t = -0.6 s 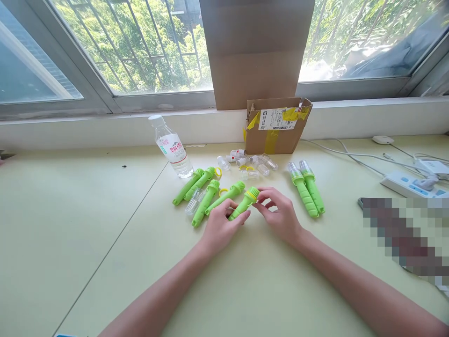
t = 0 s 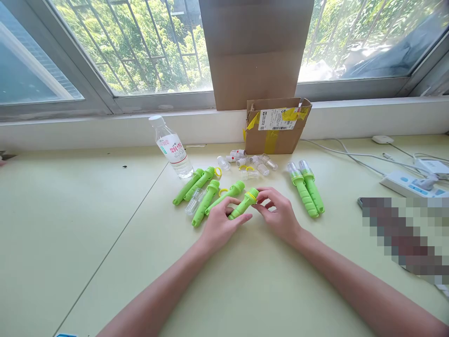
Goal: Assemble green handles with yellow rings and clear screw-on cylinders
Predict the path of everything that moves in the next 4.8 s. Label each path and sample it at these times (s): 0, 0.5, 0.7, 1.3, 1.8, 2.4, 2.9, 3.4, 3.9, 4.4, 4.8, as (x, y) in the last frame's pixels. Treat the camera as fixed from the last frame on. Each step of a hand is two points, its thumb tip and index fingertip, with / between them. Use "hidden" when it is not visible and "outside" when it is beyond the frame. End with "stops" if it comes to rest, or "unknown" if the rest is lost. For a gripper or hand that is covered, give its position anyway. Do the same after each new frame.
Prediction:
green handle with yellow ring: (243, 205) (243, 204) (243, 205) (249, 232) (257, 236) (235, 227) (244, 211) (242, 202) (243, 203) (242, 206) (240, 208)
left hand: (251, 212)/(242, 210) (247, 208)/(245, 213) (247, 208)/(245, 214) (245, 206)/(243, 225) (249, 207)/(253, 221) (240, 198)/(243, 215) (251, 208)/(245, 209) (249, 208)/(242, 207) (249, 207)/(244, 209) (245, 204)/(246, 210) (247, 206)/(242, 210)
right hand: (254, 204)/(257, 204) (254, 204)/(256, 204) (255, 204)/(256, 203) (257, 206)/(255, 207) (256, 211)/(250, 211) (254, 210)/(250, 200) (253, 201)/(256, 202) stops

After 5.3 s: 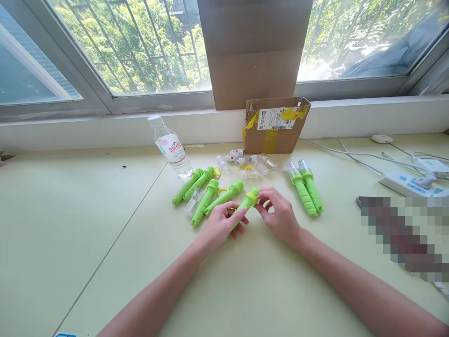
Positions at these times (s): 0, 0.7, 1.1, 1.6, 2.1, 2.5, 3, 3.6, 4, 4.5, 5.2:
left hand: (250, 208)/(249, 213) (251, 212)/(240, 216) (247, 207)/(246, 219) (250, 211)/(244, 213) (248, 208)/(248, 221) (250, 210)/(245, 216) (248, 207)/(250, 214) (245, 202)/(248, 214) (243, 200)/(247, 211) stops
right hand: (257, 202)/(257, 203) (256, 203)/(258, 205) (255, 204)/(256, 204) (258, 206)/(254, 202) (257, 206)/(255, 203) (255, 205)/(256, 205) (255, 204)/(256, 205) (254, 205)/(257, 210) (258, 190)/(256, 192) (256, 175)/(255, 175) (238, 163)/(238, 157)

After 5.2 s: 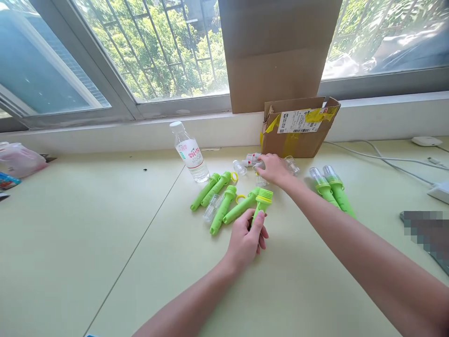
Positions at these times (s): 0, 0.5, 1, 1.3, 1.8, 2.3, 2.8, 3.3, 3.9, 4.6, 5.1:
green handle with yellow ring: (260, 212) (260, 211) (260, 212) (264, 215) (274, 223) (272, 221) (277, 227) (282, 232) (271, 220) (273, 223) (265, 213)
small white and clear light module: (259, 166) (259, 165) (262, 170) (288, 191) (303, 222) (307, 218) (304, 222) (309, 232) (301, 208) (302, 216) (289, 197)
left hand: (264, 212)/(267, 222) (264, 212)/(267, 223) (265, 213)/(267, 224) (268, 216)/(268, 229) (280, 227)/(276, 239) (275, 229)/(271, 219) (275, 232)/(273, 224) (276, 237)/(274, 230) (270, 228)/(268, 220) (269, 230)/(268, 223) (265, 222)/(262, 212)
right hand: (256, 168)/(257, 161) (254, 169)/(255, 164) (258, 171)/(258, 166) (284, 189)/(281, 192) (298, 216)/(302, 231) (309, 203)/(299, 220) (300, 211)/(309, 231) (310, 216)/(296, 211) (302, 209)/(299, 201) (304, 205)/(302, 223) (304, 196)/(296, 197)

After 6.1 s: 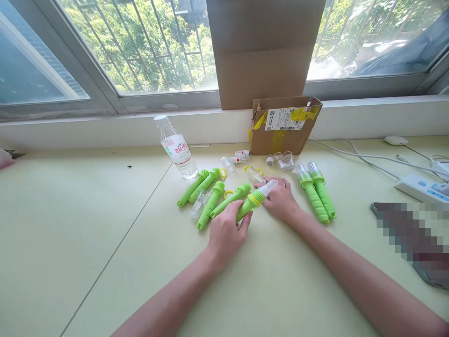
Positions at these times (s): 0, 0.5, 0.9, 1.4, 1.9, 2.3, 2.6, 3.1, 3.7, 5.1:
small white and clear light module: (268, 187) (268, 188) (269, 187) (273, 192) (273, 198) (273, 197) (273, 197) (270, 195) stops
clear screw-on cylinder: (257, 178) (274, 174) (290, 174) (290, 188) (276, 197) (276, 196) (275, 195) (272, 194) (271, 194) (268, 195)
right hand: (262, 193)/(256, 187) (275, 182)/(274, 171) (300, 168)/(299, 175) (302, 174)/(298, 182) (278, 185)/(272, 190) (280, 181)/(267, 185) (280, 181)/(267, 184) (275, 187)/(265, 181) (272, 185)/(259, 182) (269, 184)/(261, 192)

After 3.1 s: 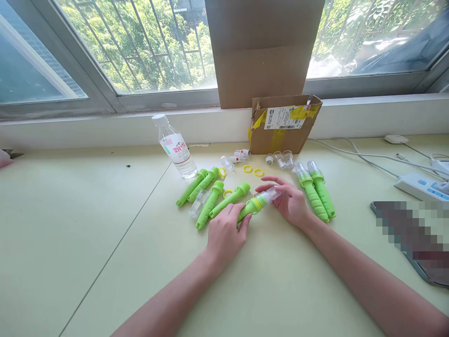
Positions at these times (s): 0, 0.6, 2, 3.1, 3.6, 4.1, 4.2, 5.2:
green handle with yellow ring: (248, 208) (247, 208) (246, 209) (247, 210) (250, 212) (254, 227) (254, 233) (258, 225)
small white and clear light module: (269, 195) (268, 194) (266, 195) (267, 197) (268, 199) (278, 199) (279, 200) (276, 204)
clear screw-on cylinder: (272, 194) (270, 193) (267, 194) (268, 196) (269, 199) (280, 198) (280, 199) (277, 203)
left hand: (248, 216)/(246, 208) (245, 216)/(245, 210) (245, 215)/(245, 210) (250, 215)/(247, 215) (252, 218)/(249, 219) (266, 225)/(260, 233) (271, 232)/(261, 244) (252, 235)/(248, 240)
right hand: (274, 186)/(264, 180) (271, 184)/(259, 181) (268, 183)/(260, 191) (266, 184)/(264, 194) (265, 186)/(262, 192) (274, 183)/(280, 191) (273, 184)/(282, 195) (270, 185)/(279, 197)

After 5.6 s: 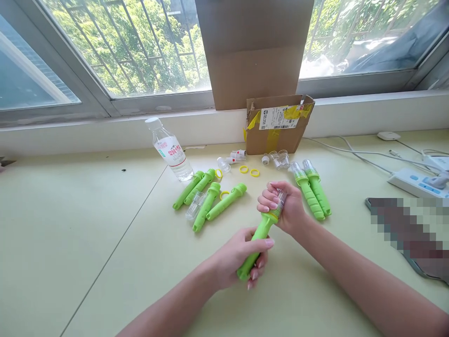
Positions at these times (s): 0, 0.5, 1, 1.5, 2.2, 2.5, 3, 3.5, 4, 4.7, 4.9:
green handle with yellow ring: (258, 241) (258, 235) (253, 224) (257, 233) (258, 240) (252, 230) (252, 228) (256, 250) (253, 232) (257, 245) (256, 240)
small white and clear light module: (278, 203) (276, 207) (276, 207) (276, 208) (275, 213) (272, 213) (271, 211) (275, 216) stops
clear screw-on cylinder: (279, 202) (276, 206) (277, 206) (277, 207) (275, 212) (273, 212) (273, 210) (275, 216) stops
left hand: (276, 245)/(262, 252) (264, 247)/(253, 250) (243, 229)/(244, 236) (267, 242)/(256, 247) (267, 248)/(256, 258) (249, 236)/(248, 240) (253, 234)/(248, 239) (276, 267)/(257, 270) (254, 235)/(250, 241) (275, 263)/(257, 263) (266, 251)/(254, 255)
right hand: (270, 185)/(279, 197) (267, 189)/(278, 200) (271, 188)/(280, 201) (268, 188)/(278, 202) (264, 198)/(276, 209) (264, 195)/(275, 210) (265, 190)/(274, 205) (262, 200)/(276, 212) (267, 198)/(279, 214) (263, 199)/(278, 212) (265, 197)/(278, 209)

